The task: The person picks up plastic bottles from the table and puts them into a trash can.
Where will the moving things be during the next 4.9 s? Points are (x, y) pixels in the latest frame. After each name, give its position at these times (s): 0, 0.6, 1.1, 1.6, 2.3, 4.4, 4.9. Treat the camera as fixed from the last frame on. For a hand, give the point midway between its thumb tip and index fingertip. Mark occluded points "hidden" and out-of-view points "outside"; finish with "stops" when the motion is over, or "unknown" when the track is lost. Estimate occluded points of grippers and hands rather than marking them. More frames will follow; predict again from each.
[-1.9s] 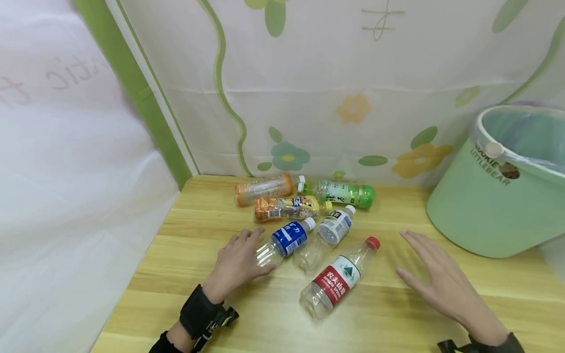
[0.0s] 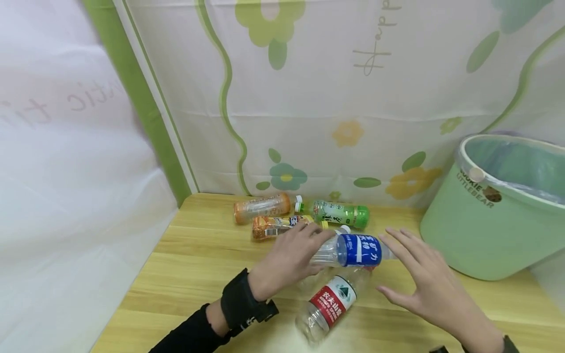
clear bottle with blue label: (347, 250) (364, 265) (364, 267) (378, 266) (387, 271) hidden (526, 177)
left hand: (332, 254) (353, 267) (352, 270) (301, 255) (246, 265) unknown
right hand: (382, 264) (379, 269) (375, 270) (393, 272) (402, 276) unknown

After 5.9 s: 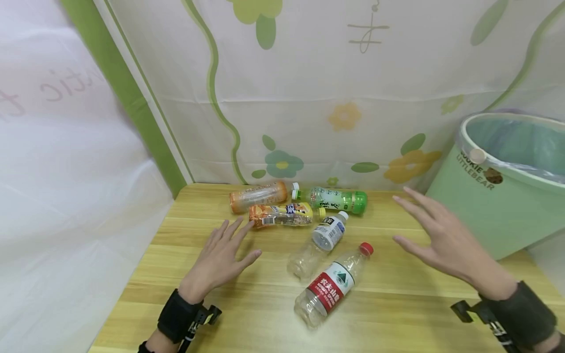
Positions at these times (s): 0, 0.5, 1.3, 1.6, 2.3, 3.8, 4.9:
clear bottle with red label and red cap: (332, 285) (332, 285) (333, 286) (340, 292) (348, 292) (357, 285) (375, 269)
left hand: (255, 238) (263, 242) (322, 271) (337, 286) (365, 318) (362, 325) (359, 304)
right hand: (399, 220) (380, 242) (377, 249) (379, 249) (380, 249) (383, 248) (397, 242)

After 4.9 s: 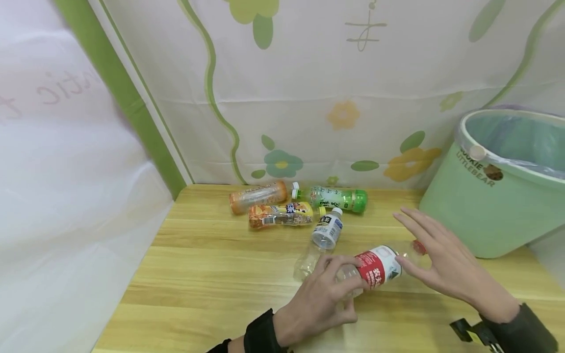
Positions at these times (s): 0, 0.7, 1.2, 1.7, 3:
clear bottle with red label and red cap: (376, 268) (384, 265) (386, 266) (389, 264) (395, 254)
left hand: (360, 303) (363, 300) (363, 298) (354, 283) (252, 237)
right hand: (398, 240) (389, 265) (393, 268) (396, 265) (404, 257)

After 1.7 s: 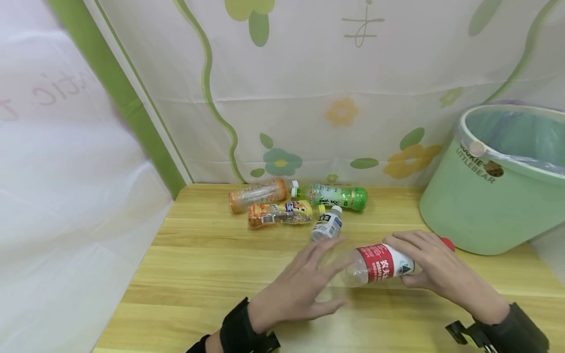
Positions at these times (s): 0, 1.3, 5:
clear bottle with red label and red cap: (388, 262) (395, 252) hidden
left hand: (352, 281) (250, 236) unknown
right hand: (395, 263) (403, 255) (511, 132)

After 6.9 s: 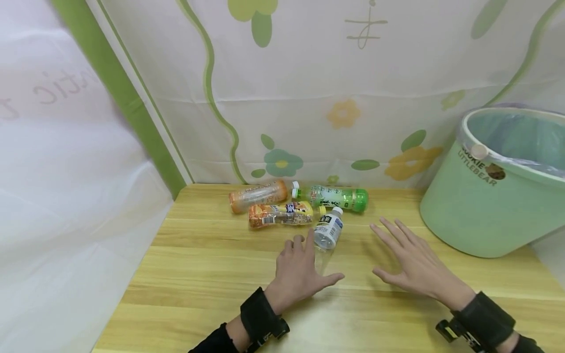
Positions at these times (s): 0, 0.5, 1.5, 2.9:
clear bottle with white label: (321, 244) (321, 245) (346, 244) hidden
left hand: (327, 253) (313, 259) (331, 248) unknown

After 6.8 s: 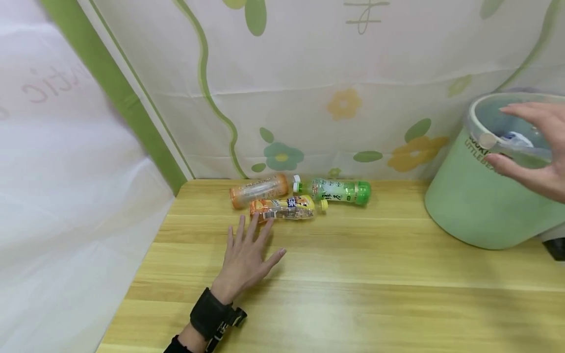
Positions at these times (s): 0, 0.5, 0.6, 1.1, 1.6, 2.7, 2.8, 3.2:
right hand: (502, 125) (403, 205) (393, 216) (376, 242) stops

